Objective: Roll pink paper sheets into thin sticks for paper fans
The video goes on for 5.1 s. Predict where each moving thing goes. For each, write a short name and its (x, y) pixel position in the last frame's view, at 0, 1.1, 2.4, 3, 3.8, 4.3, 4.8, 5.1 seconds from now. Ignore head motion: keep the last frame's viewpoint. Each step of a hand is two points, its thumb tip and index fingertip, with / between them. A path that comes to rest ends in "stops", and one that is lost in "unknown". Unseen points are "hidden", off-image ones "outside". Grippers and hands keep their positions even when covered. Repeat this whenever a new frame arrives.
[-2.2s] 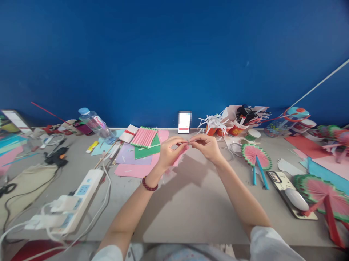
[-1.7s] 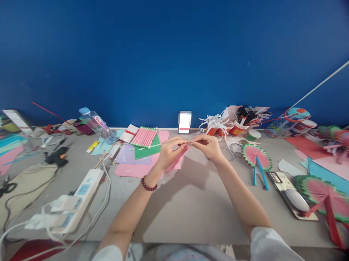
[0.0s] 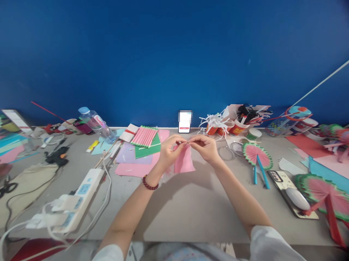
pink pleated paper with green edges: (184, 159) (180, 158) (188, 153) (186, 152) (189, 156) (189, 154) (188, 156) (186, 154)

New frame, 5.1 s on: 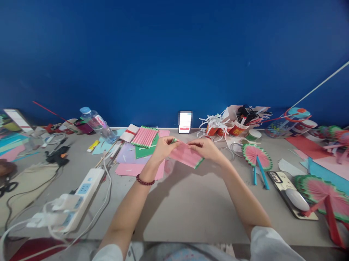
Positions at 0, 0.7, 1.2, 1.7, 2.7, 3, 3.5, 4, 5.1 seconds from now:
pink pleated paper with green edges: (186, 154) (186, 153) (183, 153) (182, 152) (180, 149) (181, 148) (186, 148) (187, 151) (182, 146)
left hand: (185, 143)/(180, 145) (180, 139)/(176, 146) (176, 138)/(170, 145) (176, 137)/(169, 145) unknown
right hand: (189, 147)/(186, 148) (192, 144)/(189, 147) (191, 147)/(188, 150) (191, 144)/(189, 149) (191, 145)/(190, 147) (195, 143)/(191, 141) (193, 142)/(190, 142) (192, 143)/(189, 138) (196, 144)/(194, 146)

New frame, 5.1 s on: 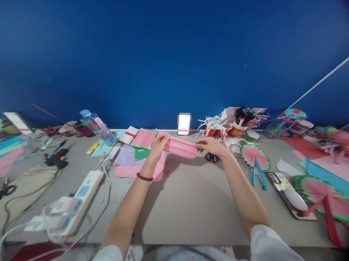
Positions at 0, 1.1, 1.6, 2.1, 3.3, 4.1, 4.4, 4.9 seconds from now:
left hand: (171, 135)/(169, 138) (174, 143)/(174, 139) (176, 143)/(175, 142) (173, 139)/(174, 136) (172, 138)/(171, 136) (174, 143)/(173, 141) (173, 142)/(172, 140) (183, 144)/(184, 142)
right hand: (195, 146)/(193, 147) (196, 139)/(196, 141) (196, 137)/(196, 139) (198, 136)/(196, 136) (197, 135)/(197, 137) (195, 136)/(196, 137) (195, 136)/(195, 137) (187, 142)/(185, 141)

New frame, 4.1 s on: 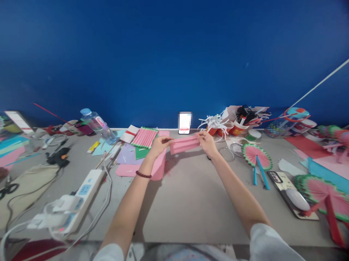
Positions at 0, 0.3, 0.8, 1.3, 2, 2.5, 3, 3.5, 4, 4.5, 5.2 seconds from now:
pink pleated paper with green edges: (184, 144) (185, 144) (185, 145) (184, 144) (185, 146) (185, 145) (184, 144) (185, 146) (182, 147) (179, 150) (179, 152)
left hand: (175, 142)/(173, 140) (173, 141)/(172, 139) (184, 143)/(185, 141) (182, 141)/(184, 139) (183, 143)/(185, 139) (184, 143)/(186, 138) (184, 143)/(184, 138) (184, 143)/(182, 140) (184, 142)/(184, 140) (184, 143)/(187, 143) (184, 145)/(188, 144)
right hand: (196, 135)/(197, 136) (196, 135)/(195, 136) (188, 141)/(186, 140) (188, 142)/(186, 141) (189, 143)/(187, 142) (188, 143)/(187, 142) (187, 143)/(185, 139) (189, 143)/(186, 141) (188, 143)/(187, 142) stops

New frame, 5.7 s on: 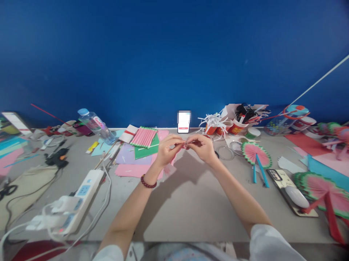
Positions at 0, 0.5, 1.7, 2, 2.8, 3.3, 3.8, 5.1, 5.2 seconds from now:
pink pleated paper with green edges: (179, 151) (184, 148) (185, 147) (186, 147) (184, 148) (184, 147) (184, 147) (180, 147) (179, 146)
left hand: (183, 144)/(186, 144) (187, 148)/(189, 141) (181, 142)/(184, 142) (183, 144)/(185, 143) (179, 139)/(179, 139) (182, 144)/(181, 146) (179, 142)/(178, 144) (173, 136)/(171, 142) (172, 136)/(169, 142)

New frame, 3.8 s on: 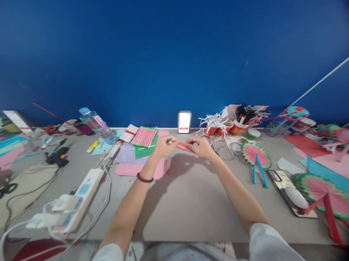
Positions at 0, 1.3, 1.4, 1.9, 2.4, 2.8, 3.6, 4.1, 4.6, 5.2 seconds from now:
left hand: (180, 142)/(178, 144) (173, 136)/(171, 142) (173, 135)/(170, 142) (173, 136)/(168, 143) (174, 137)/(168, 145) (181, 141)/(181, 143) (181, 140)/(180, 142) (178, 137)/(178, 139) (180, 141)/(182, 139) (180, 141)/(182, 140)

